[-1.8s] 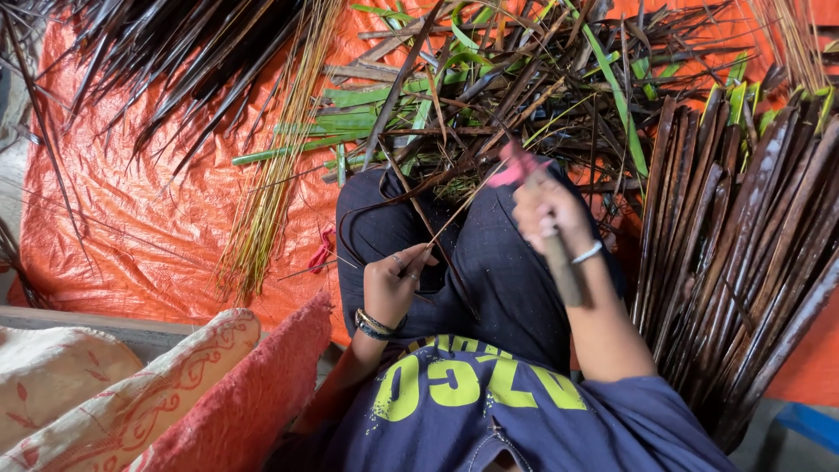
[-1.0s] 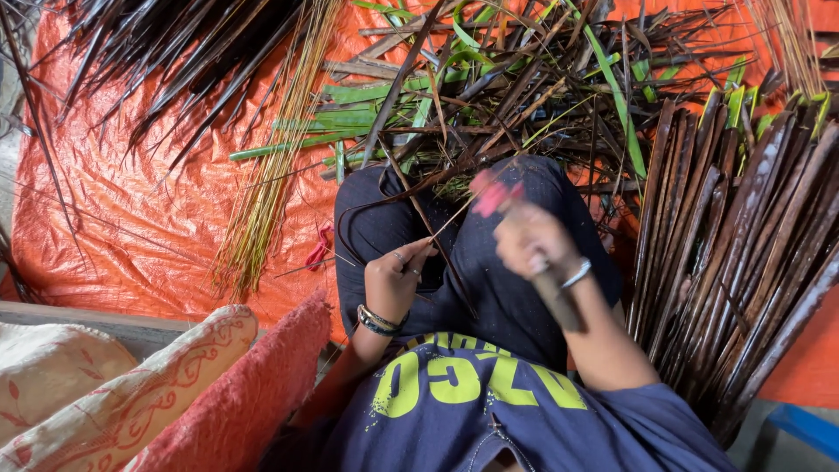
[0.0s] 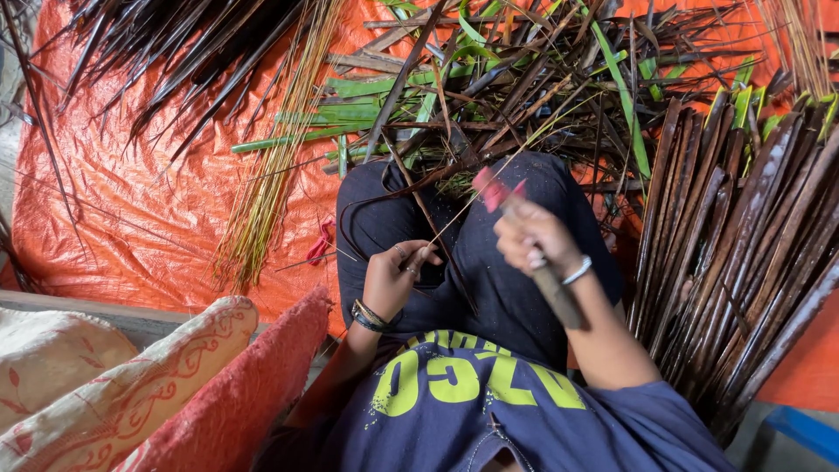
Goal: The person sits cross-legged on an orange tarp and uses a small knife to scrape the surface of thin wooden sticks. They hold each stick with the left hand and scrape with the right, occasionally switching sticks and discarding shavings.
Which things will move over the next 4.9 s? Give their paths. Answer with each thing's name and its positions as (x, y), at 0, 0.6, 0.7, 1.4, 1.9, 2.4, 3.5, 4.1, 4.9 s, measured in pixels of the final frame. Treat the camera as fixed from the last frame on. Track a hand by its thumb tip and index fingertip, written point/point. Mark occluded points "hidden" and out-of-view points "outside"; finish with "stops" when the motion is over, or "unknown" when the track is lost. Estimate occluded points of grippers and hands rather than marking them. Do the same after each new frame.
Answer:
curved knife with wooden handle: (520, 236) (497, 250) (481, 268) (570, 201) (590, 168) (493, 253) (454, 265) (537, 233) (560, 182)
thin yellowish stick: (505, 167) (510, 166) (516, 174) (502, 178) (487, 183) (464, 159) (482, 150) (483, 201) (498, 180)
left hand: (427, 249)/(433, 242) (430, 250)/(436, 246) (431, 250)/(438, 246) (410, 259)/(420, 272) (395, 266)/(404, 278) (394, 252)/(406, 264) (412, 287)/(409, 286) (408, 261)/(413, 282) (398, 264)/(404, 277)
right hand: (506, 205)/(510, 220) (487, 247)/(487, 247) (467, 249)/(442, 240) (554, 178)/(564, 172) (621, 166)/(616, 164) (484, 223)/(494, 251) (463, 257)/(437, 227) (518, 201)/(522, 215) (559, 170)/(561, 171)

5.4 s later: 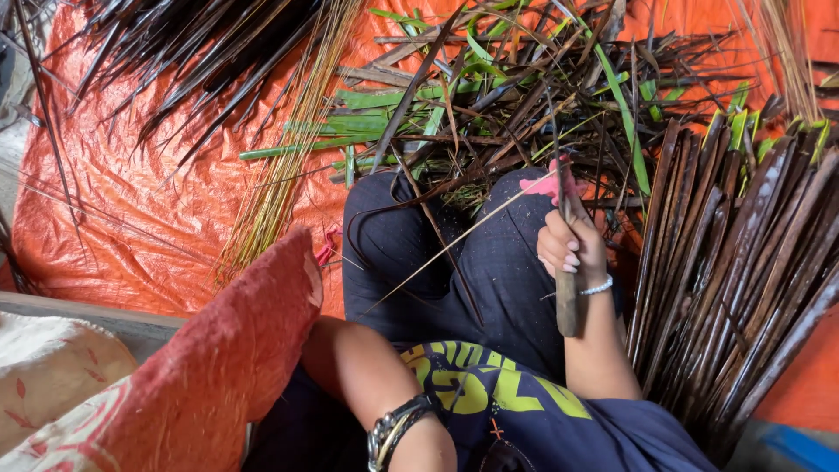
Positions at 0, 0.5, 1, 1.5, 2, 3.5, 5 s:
curved knife with wooden handle: (564, 216) (684, 220) (452, 287) (468, 262) (423, 226) (481, 178) (480, 237)
thin yellowish stick: (478, 226) (539, 192) (447, 148) (283, 158) hidden hidden hidden
brown palm leaflet with stick midrib: hidden hidden hidden hidden hidden (377, 40) (605, 118)
right hand: (566, 205)/(558, 163) (660, 250)/(686, 202) (472, 301)/(452, 291) (471, 255)/(453, 216) (417, 203)/(411, 186) (481, 182)/(471, 165) (496, 245)/(472, 244)

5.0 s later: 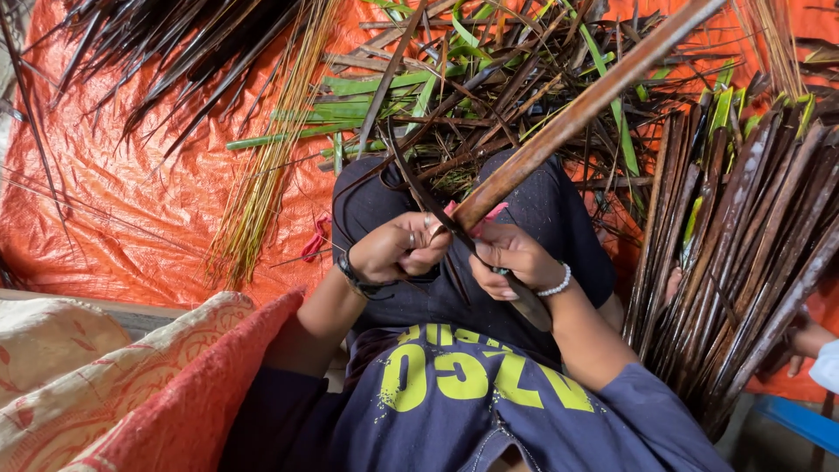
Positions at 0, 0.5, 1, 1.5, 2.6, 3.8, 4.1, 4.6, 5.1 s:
curved knife with wooden handle: (461, 236) (459, 243) (468, 240) (460, 247) (654, 112) (456, 242) (457, 241) (459, 244) (458, 255)
brown palm leaflet with stick midrib: (583, 111) (555, 117) (637, 132) (579, 119) (474, 150) (517, 104) (602, 127) (529, 128) (528, 165)
left hand: (443, 230)/(431, 242) (435, 241)/(421, 248) (443, 240)/(445, 204) (446, 236)/(442, 261) (294, 248)/(311, 243) (417, 230)/(427, 208) (439, 228)/(437, 213) (439, 238)/(440, 219) (436, 248)/(443, 252)
right hand: (478, 244)/(453, 243) (471, 248)/(448, 243) (474, 236)/(453, 236) (475, 259)/(451, 246) (661, 76)/(664, 44) (469, 257)/(462, 213) (462, 249)/(451, 213) (462, 246)/(449, 213) (467, 268)/(450, 267)

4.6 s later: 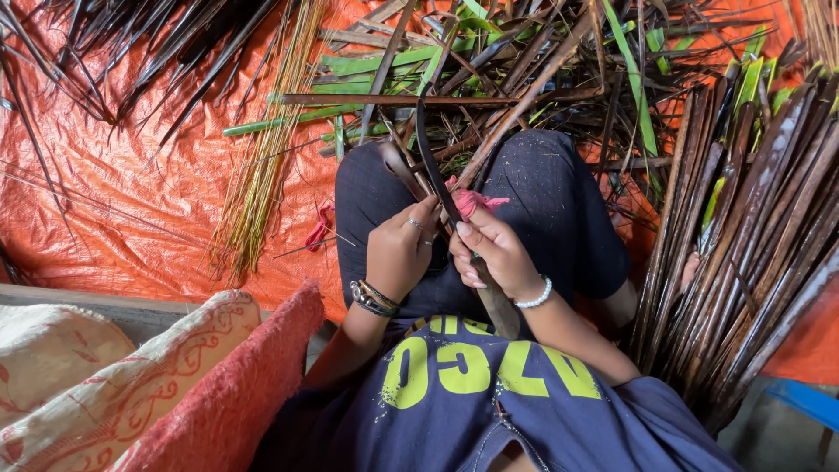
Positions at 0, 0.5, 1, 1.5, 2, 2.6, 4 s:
curved knife with wooden handle: (458, 223) (457, 234) (454, 243) (474, 217) (474, 216) (476, 218) (544, 202)
brown palm leaflet with stick midrib: (531, 98) (530, 138) (522, 119) (529, 122) (525, 122) (523, 137) (502, 193)
left hand: (437, 217)/(438, 197) (434, 228)/(442, 232) (423, 236)/(435, 225) (423, 252)/(436, 224) (428, 245)/(443, 223) (448, 243)/(457, 209) (461, 228)/(467, 220)
right hand: (461, 225)/(447, 191) (467, 248)/(449, 247) (467, 250)/(445, 221) (492, 226)/(470, 193) (494, 224)/(472, 195) (491, 234)/(473, 202) (546, 199)/(529, 167)

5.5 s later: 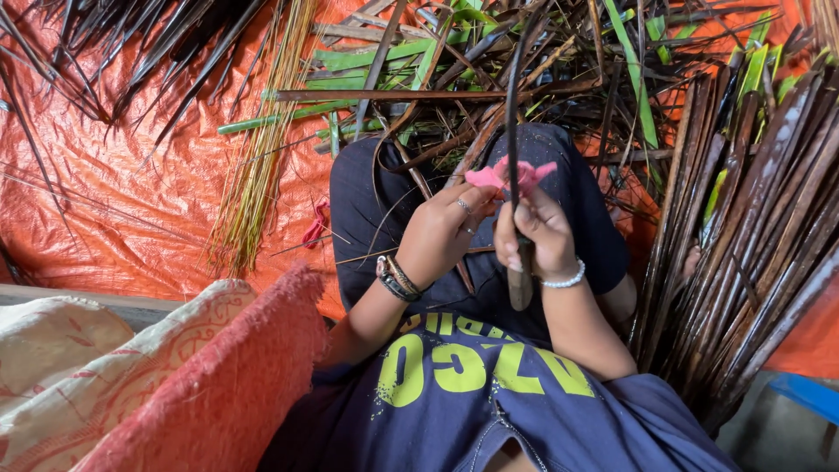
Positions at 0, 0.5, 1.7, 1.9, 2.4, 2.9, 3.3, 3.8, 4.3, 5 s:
curved knife with wooden handle: (515, 184) (782, 162) (494, 216) (526, 219) (500, 228) (493, 251) (529, 194) (466, 243) (479, 242) (527, 200)
brown palm leaflet with stick midrib: (505, 164) (527, 197) (546, 116) (532, 137) (513, 120) (509, 122) (525, 123) (543, 111) (527, 119) (537, 121)
left hand: (484, 208)/(498, 193) (368, 239)/(376, 235) (451, 214)/(460, 214) (445, 222)/(459, 225) (436, 232)/(444, 249) (425, 245)/(425, 259) (432, 243)/(436, 251) (435, 239)/(438, 224) (429, 232)/(443, 243) (419, 232)/(426, 253)
right hand: (524, 206)/(510, 169) (804, 150)/(803, 152) (499, 213)/(479, 198) (519, 209)/(498, 193) (501, 223)/(474, 207) (490, 250)/(462, 223) (531, 187)/(511, 152) (470, 240)/(442, 223) (481, 237)/(453, 223) (523, 195)/(499, 163)

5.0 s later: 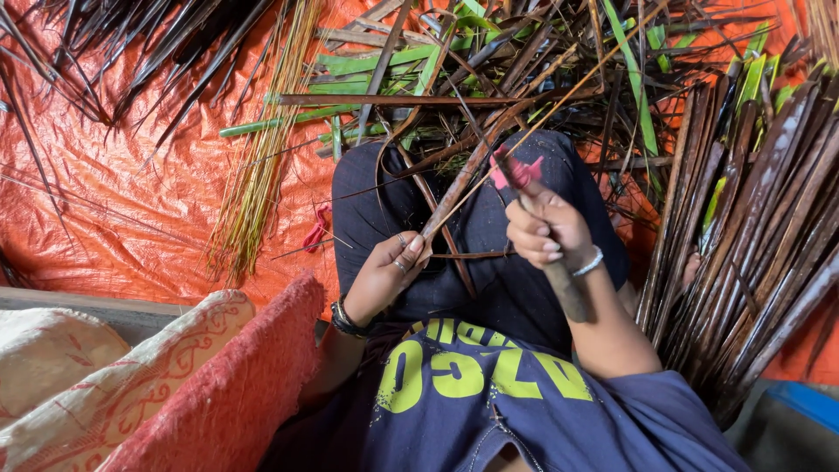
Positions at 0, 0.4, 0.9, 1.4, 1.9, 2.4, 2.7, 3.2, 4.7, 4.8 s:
curved knife with wooden handle: (527, 206) (545, 196) (490, 242) (491, 243) (514, 227) (499, 226) (571, 177) (608, 152) (484, 239) (520, 218)
brown palm leaflet with stick midrib: (537, 127) (525, 150) (533, 142) (528, 136) (543, 140) (532, 137) (512, 169) (512, 171) (506, 135) (501, 155)
left hand: (419, 236)/(426, 258) (414, 246)/(417, 268) (430, 242)/(437, 232) (422, 239)/(426, 232) (413, 250)/(421, 251) (410, 254)/(413, 274) (397, 262)/(396, 281) (384, 268)/(389, 262) (423, 237)/(424, 253) (420, 243)/(420, 256)
right hand: (523, 201)/(499, 168) (531, 199)/(513, 164) (496, 236)/(466, 208) (498, 231)/(479, 221) (516, 217)/(503, 219) (512, 216)/(489, 198) (566, 172)/(552, 144) (610, 149)/(595, 98) (492, 233)/(468, 226) (512, 209)/(492, 193)

